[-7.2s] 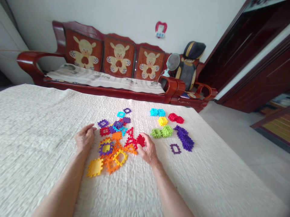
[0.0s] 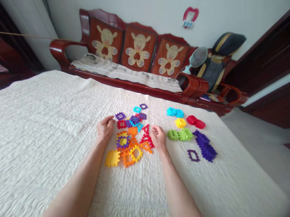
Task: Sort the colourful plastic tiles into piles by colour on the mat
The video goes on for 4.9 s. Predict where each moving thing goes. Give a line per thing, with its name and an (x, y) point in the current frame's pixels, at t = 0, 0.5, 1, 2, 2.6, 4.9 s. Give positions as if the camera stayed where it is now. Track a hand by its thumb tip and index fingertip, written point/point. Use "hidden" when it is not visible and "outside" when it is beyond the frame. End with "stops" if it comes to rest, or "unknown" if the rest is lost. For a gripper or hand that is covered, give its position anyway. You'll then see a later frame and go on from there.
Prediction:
red triangle tile: (150, 143) (150, 143) (153, 143) (146, 137) (147, 137) (214, 132)
right hand: (153, 130)/(151, 127) (155, 128)/(154, 133) (150, 142)/(151, 140) (151, 132)/(152, 132) (151, 138)/(152, 138) (221, 134)/(221, 132)

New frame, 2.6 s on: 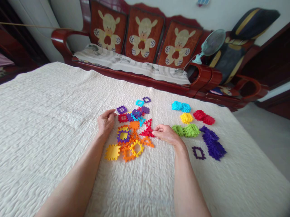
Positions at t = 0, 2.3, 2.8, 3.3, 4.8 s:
red triangle tile: (148, 133) (223, 128) (220, 129) (216, 130) (216, 130)
right hand: (153, 133)/(154, 133) (232, 132)/(232, 129) unknown

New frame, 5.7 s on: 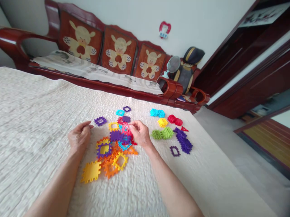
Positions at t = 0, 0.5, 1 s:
red square window tile: (127, 129) (149, 153) (149, 153)
right hand: (130, 126)/(130, 127) (153, 148)/(150, 149) (154, 161)/(147, 147)

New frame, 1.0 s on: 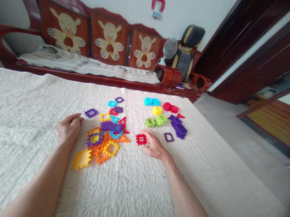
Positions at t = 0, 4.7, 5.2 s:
right hand: (146, 147)/(140, 135) (136, 135)/(132, 134) (135, 136)/(132, 134)

